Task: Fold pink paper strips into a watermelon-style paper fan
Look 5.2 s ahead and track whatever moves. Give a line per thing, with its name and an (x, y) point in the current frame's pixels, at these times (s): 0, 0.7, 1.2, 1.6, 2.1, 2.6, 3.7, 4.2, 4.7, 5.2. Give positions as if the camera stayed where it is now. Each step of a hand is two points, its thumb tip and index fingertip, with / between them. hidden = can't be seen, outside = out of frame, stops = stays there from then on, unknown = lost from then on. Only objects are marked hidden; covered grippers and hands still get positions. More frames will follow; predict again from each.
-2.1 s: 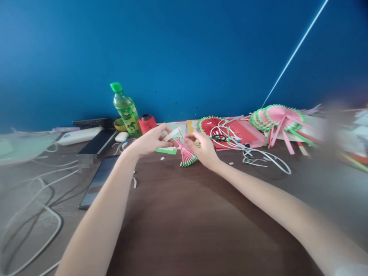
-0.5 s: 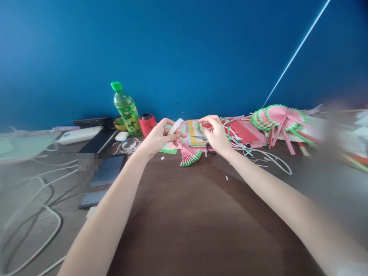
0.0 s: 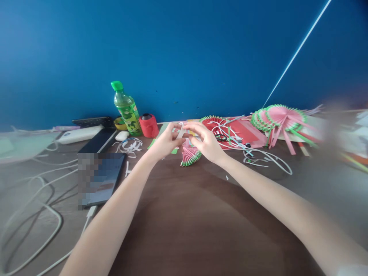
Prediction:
white tape roll: (179, 131) (180, 132) (183, 138) (183, 139) (182, 138) (180, 138) (163, 129) (152, 140) (143, 148) (145, 149)
pink and green pleated paper fan: (186, 152) (186, 152) (186, 152) (186, 152) (186, 152) (186, 152) (186, 152) (184, 148) (193, 134) (183, 128)
short white tape strip: hidden hidden hidden (189, 129) (191, 127) (187, 131) (189, 113) (185, 128) (201, 112) (197, 104)
left hand: (187, 140)/(183, 132) (192, 142)/(190, 139) (186, 138)/(182, 146) (179, 138)/(180, 143) (179, 135)/(178, 142) (176, 135)/(173, 140) (166, 128)/(167, 132) (170, 147)/(169, 143) (166, 144)/(167, 144) (179, 139)/(181, 136)
right hand: (191, 138)/(183, 130) (191, 138)/(190, 132) (192, 129)/(193, 131) (196, 124)/(198, 126) (199, 121)/(201, 122) (193, 126)/(194, 126) (196, 124)/(193, 115) (189, 157)/(181, 133) (195, 139)/(195, 114) (190, 135)/(195, 104)

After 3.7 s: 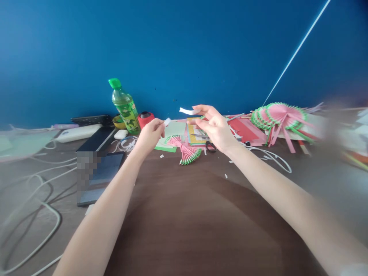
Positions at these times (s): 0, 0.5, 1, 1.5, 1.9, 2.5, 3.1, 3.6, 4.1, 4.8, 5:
white tape roll: (161, 127) (150, 138) (142, 147) stops
pink and green pleated paper fan: (183, 148) (183, 147) (192, 132) (182, 127) (172, 126) (171, 130) (179, 137) (176, 132) (179, 132) stops
short white tape strip: (187, 111) (183, 127) (200, 110) (195, 102) (188, 108) (201, 106) (201, 116) (194, 128) (185, 140) (183, 143) (182, 142)
left hand: (164, 127)/(165, 131) (169, 146)/(168, 142) (165, 143)/(166, 143) (178, 137)/(180, 135) (177, 124)/(175, 128) (174, 129)/(178, 128) (179, 132)/(188, 136) (180, 130)/(188, 126) (182, 130)/(190, 126) (184, 132)/(188, 135) (184, 132)/(186, 135)
right hand: (194, 122)/(192, 113) (188, 156)/(180, 131) (193, 138)/(194, 113) (189, 134)/(194, 102) (190, 132)/(190, 107) (200, 118)/(201, 107) (200, 119)/(201, 105) (193, 133)/(190, 114) (187, 147)/(180, 128) (184, 151)/(176, 132) (183, 150)/(175, 133)

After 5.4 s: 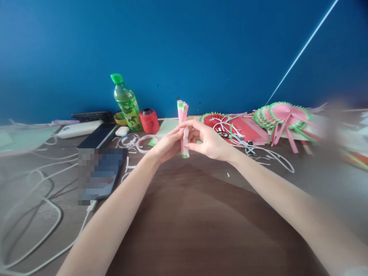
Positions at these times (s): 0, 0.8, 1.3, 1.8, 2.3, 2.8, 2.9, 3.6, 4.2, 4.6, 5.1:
pink and green pleated paper fan: (183, 130) (183, 129) (182, 128) (180, 127) (179, 127) (178, 126) (178, 126) (178, 126) (179, 128) (183, 132) (191, 137)
left hand: (186, 129)/(191, 129) (186, 128)/(193, 125) (184, 125)/(194, 125) (181, 122)/(194, 119) (178, 120)/(192, 116) (178, 120)/(191, 116) (178, 120)/(191, 116) (178, 120)/(191, 116) (188, 136)/(193, 123) (190, 135)/(190, 137) (196, 145)/(193, 149)
right hand: (186, 147)/(178, 130) (187, 146)/(177, 131) (186, 145)/(176, 129) (185, 145)/(180, 127) (184, 143)/(179, 132) (183, 143)/(177, 131) (183, 144)/(176, 131) (183, 144)/(174, 130) (183, 142)/(175, 134) (192, 128)/(193, 121) (190, 134)/(190, 135)

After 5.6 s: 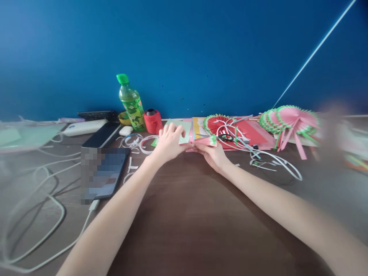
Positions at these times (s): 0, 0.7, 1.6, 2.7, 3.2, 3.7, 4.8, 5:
left hand: (190, 144)/(184, 140) (193, 143)/(191, 149) (192, 145)/(192, 150) (191, 145)/(193, 149) (194, 145)/(196, 149) (193, 145)/(194, 149) (192, 145)/(194, 152) (192, 146)/(195, 152)
right hand: (196, 144)/(196, 142) (198, 144)/(198, 142) (197, 146)/(197, 143) (199, 147)/(197, 142) (200, 144)/(199, 141) (200, 143)/(200, 140) (197, 148)/(197, 143) (200, 152)/(194, 146)

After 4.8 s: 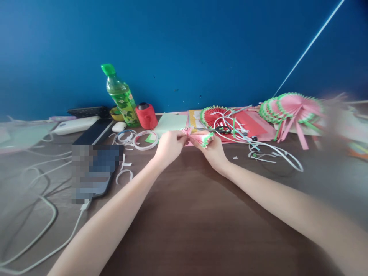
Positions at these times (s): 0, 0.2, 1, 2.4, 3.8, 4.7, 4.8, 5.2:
pink and green pleated paper fan: (189, 136) (188, 137) (190, 136) (189, 138) (190, 135) (194, 133) (196, 132) (198, 131)
short white tape strip: hidden hidden hidden hidden hidden (184, 135) (180, 134) (150, 128)
left hand: (186, 139)/(188, 146) (185, 141)/(189, 147) (188, 138)/(188, 146) (187, 139)/(186, 147) (188, 139)/(189, 142) (180, 140)/(181, 142) (174, 139)/(175, 141) (148, 132)/(146, 135)
right hand: (190, 142)/(190, 136) (194, 146)/(188, 140) (193, 137)/(193, 135) (193, 139)/(192, 136) (190, 140)/(190, 134) (197, 133)/(198, 133) (199, 132)/(200, 132) (201, 130)/(201, 130)

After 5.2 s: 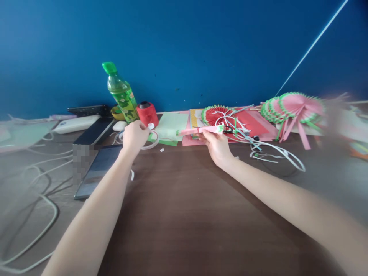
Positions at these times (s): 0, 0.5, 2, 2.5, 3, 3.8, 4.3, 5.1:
left hand: (150, 131)/(147, 134) (190, 137)/(185, 137) (190, 140)/(184, 140) (185, 153)/(184, 137) (184, 139)/(183, 132) (182, 131)/(183, 129) (184, 135)/(186, 127) (184, 136)/(190, 135)
right hand: (202, 130)/(203, 130) (199, 131)/(196, 133) (200, 130)/(200, 132) (203, 129)/(200, 132) (206, 125)/(205, 127) stops

